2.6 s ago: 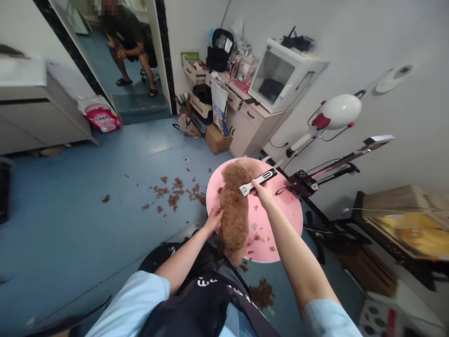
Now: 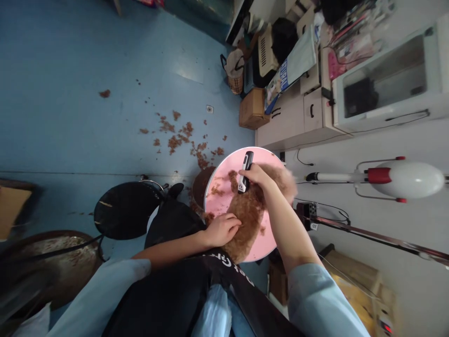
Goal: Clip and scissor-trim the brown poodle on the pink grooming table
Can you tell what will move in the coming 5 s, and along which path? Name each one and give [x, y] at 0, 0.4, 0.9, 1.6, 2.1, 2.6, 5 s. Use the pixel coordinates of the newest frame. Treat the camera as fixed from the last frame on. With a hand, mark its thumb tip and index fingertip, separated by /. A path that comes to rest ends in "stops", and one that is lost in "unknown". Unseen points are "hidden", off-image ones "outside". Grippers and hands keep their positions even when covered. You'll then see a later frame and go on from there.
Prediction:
black and white electric clipper: [246, 171] [242, 175] [249, 177] [273, 187] [290, 212] [289, 199] [269, 260]
left hand: [237, 225]/[242, 227] [237, 224]/[242, 226] [237, 223]/[241, 225] [240, 222]/[241, 224] [248, 220]/[248, 214] [247, 226]/[245, 219] [222, 268]/[223, 257]
right hand: [236, 176]/[243, 176] [232, 179]/[238, 179] [248, 176]/[253, 176] [272, 187]/[276, 186] [291, 212]/[283, 203] [283, 198]/[280, 196] [249, 277]/[248, 261]

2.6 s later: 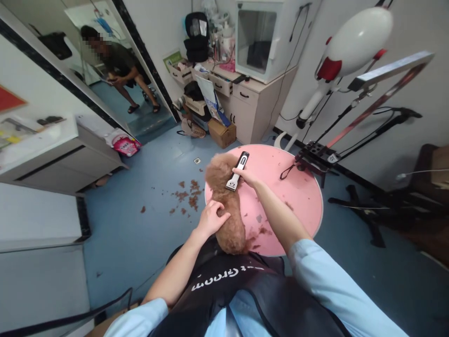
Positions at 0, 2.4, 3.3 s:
black and white electric clipper: [238, 170] [236, 225] [262, 274]
brown poodle: [226, 198] [225, 204] [226, 208]
left hand: [228, 215]/[224, 211] [242, 265]/[245, 256] [230, 269]/[239, 260]
right hand: [229, 175]/[233, 174] [227, 250]/[229, 239] [251, 273]/[249, 264]

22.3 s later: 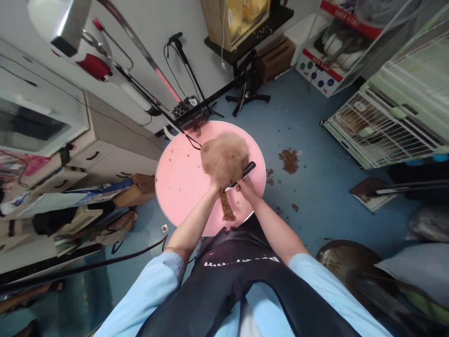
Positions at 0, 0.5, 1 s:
right hand: [233, 177]/[237, 179] [238, 189]/[242, 190] [230, 186]/[234, 178]

